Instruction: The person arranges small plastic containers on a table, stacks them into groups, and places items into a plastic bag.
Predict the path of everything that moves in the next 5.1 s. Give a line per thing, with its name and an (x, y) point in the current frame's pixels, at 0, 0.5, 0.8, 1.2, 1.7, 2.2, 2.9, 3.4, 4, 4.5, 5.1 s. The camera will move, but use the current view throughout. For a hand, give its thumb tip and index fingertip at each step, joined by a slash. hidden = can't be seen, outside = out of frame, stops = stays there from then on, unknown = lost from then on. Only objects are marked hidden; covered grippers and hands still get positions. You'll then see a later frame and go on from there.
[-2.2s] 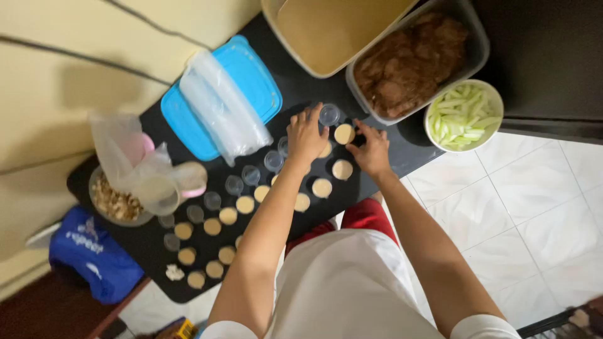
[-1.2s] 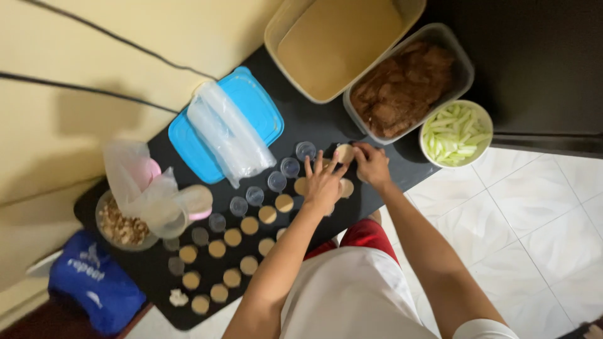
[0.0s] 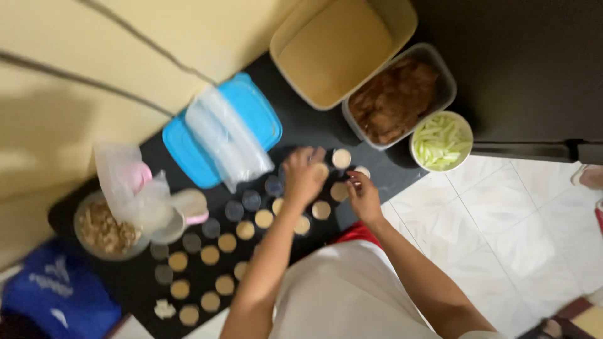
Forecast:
left hand: (323, 172)/(323, 151) (303, 163)/(296, 142) (305, 165)/(296, 145) (319, 192)/(324, 178) (319, 199)/(325, 180) (319, 197)/(322, 183) (287, 185)/(282, 162) (302, 215)/(304, 201) (309, 212)/(306, 197) (299, 197)/(296, 184) (268, 194)/(271, 176)
right hand: (347, 182)/(347, 172) (329, 180)/(325, 164) (329, 180)/(323, 168) (338, 174)/(334, 162) (320, 167)/(322, 165) (336, 169)/(335, 166) (310, 199)/(305, 185) (314, 192)/(306, 184) (304, 180)/(306, 180) (310, 200)/(310, 196) (286, 216)/(285, 202)

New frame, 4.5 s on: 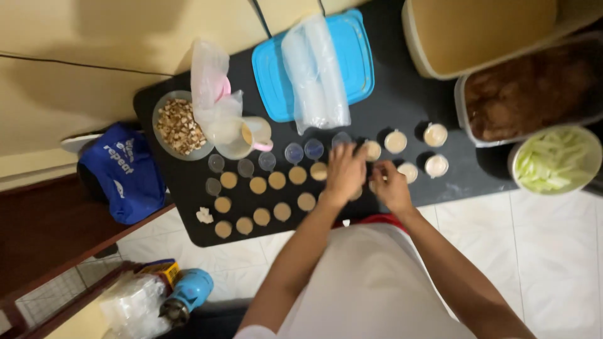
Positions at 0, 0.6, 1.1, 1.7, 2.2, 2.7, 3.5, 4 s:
crumpled white tissue: (204, 216) (204, 216) (204, 216) (204, 216) (204, 216) (212, 212) (344, 152) (340, 154)
left hand: (363, 163)/(366, 149) (333, 149)/(342, 132) (329, 182)/(337, 177) (334, 184)/(345, 174) (228, 205)/(230, 191) (217, 212)/(205, 213) (340, 152)/(342, 149) (342, 151)/(347, 144)
right hand: (374, 170)/(374, 166) (344, 177)/(346, 163) (351, 173)/(347, 162) (348, 162)/(349, 159) (358, 170)/(357, 162) (369, 209)/(365, 203) (389, 240)/(385, 235) (394, 252)/(391, 246)

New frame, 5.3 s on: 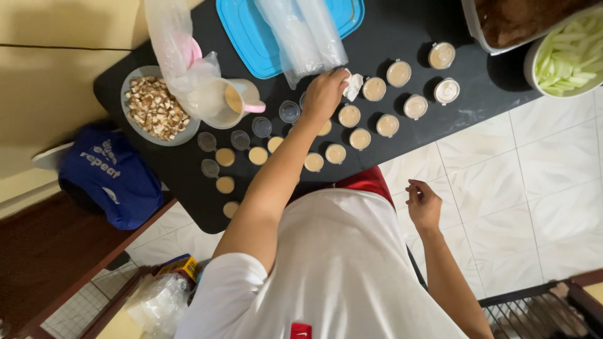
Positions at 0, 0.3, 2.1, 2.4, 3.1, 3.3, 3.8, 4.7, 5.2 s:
small lidded sauce cup: (282, 143) (282, 143) (282, 143) (282, 143) (282, 143) (288, 132) (289, 129) (296, 124) (309, 109)
crumpled white tissue: (352, 86) (342, 66) stops
left hand: (347, 84)/(347, 76) (307, 90)/(309, 80) unknown
right hand: (413, 188)/(409, 182) (373, 164)/(370, 157) unknown

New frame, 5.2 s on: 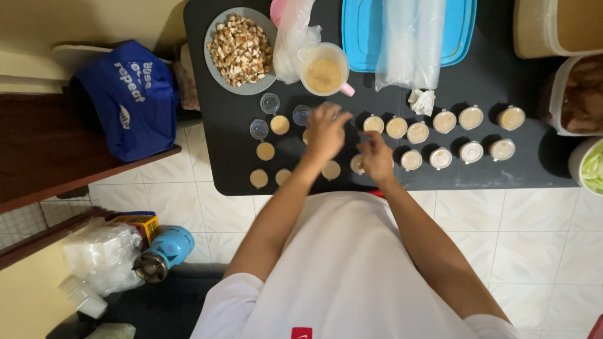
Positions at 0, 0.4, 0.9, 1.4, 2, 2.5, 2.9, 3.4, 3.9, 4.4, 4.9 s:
small lidded sauce cup: (309, 137) (334, 134) (334, 132) (334, 133) (345, 128) stops
left hand: (340, 127)/(350, 117) (323, 119)/(329, 98) (325, 145)/(332, 138) (332, 157)/(339, 142) (340, 149)/(349, 137) (294, 120)/(301, 98) (293, 124)/(296, 99) (297, 158)/(311, 145) (301, 159)/(305, 154) (256, 115)/(258, 97) (257, 115)/(258, 94)
right hand: (364, 144)/(362, 135) (345, 142)/(341, 127) (348, 138)/(342, 128) (341, 125)/(339, 126) (355, 133)/(356, 131) (323, 146)/(321, 131) (317, 145)/(315, 132) (317, 136)/(314, 132) (308, 134)/(312, 137) (285, 137)/(284, 118) (284, 130)/(283, 118)

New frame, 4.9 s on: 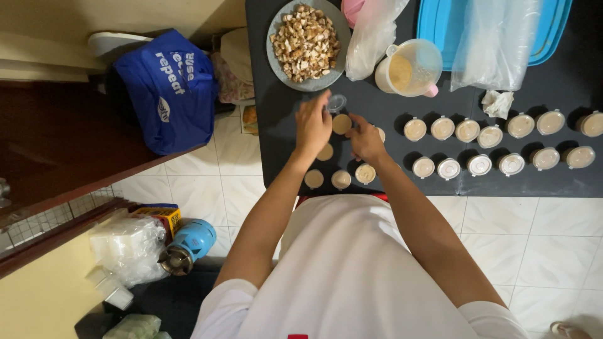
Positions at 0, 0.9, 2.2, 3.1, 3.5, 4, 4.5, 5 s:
small lidded sauce cup: (580, 157) (580, 157) (580, 157) (580, 157) (574, 154) (559, 158) (559, 159) (563, 165)
small lidded sauce cup: (314, 179) (314, 179) (314, 179) (314, 179) (311, 177) (324, 181) (347, 185) (342, 182)
left hand: (326, 114)/(329, 93) (346, 146)/(347, 134) (319, 176)/(326, 163) (316, 173)/(308, 160) (313, 179)/(306, 169) (325, 180)/(316, 175) (348, 184)/(340, 178) (344, 183)/(333, 172)
right hand: (353, 131)/(349, 118) (347, 119)/(348, 120) (332, 158)/(323, 144) (449, 165)/(445, 158) (581, 158)/(599, 157) (563, 151)/(567, 151) (569, 154)/(558, 150) (557, 166)/(563, 158)

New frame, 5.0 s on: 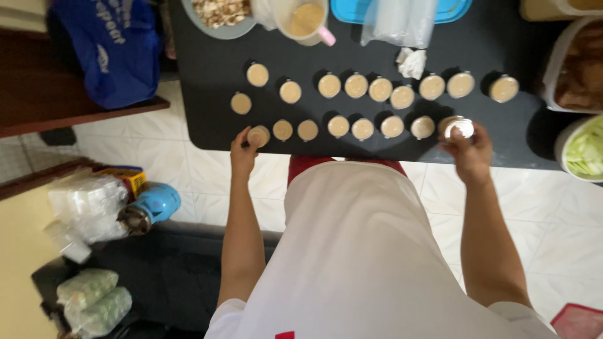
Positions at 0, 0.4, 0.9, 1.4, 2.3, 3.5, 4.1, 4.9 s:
small lidded sauce cup: (460, 129) (432, 133) (431, 132) (432, 131) (400, 133) (365, 140) (365, 139) (368, 135)
small lidded sauce cup: (392, 127) (392, 127) (392, 127) (392, 127) (390, 127) (360, 133) hidden hidden
small lidded sauce cup: (256, 137) (257, 137) (276, 134) (280, 135) (304, 138) (302, 140) (328, 136) (344, 128)
left hand: (258, 138)/(250, 127) (260, 136)/(252, 128) (278, 133)/(270, 124) (284, 135)/(273, 122) (308, 138)/(299, 125) (308, 145)/(303, 118) (332, 137)/(325, 115) (353, 142)/(350, 120)
right hand: (454, 129)/(464, 123) (429, 130)/(436, 123) (427, 131)/(434, 121) (430, 130)/(438, 121) (398, 132)/(408, 119) (359, 142)/(370, 110) (363, 140)/(369, 109) (367, 132)/(366, 117)

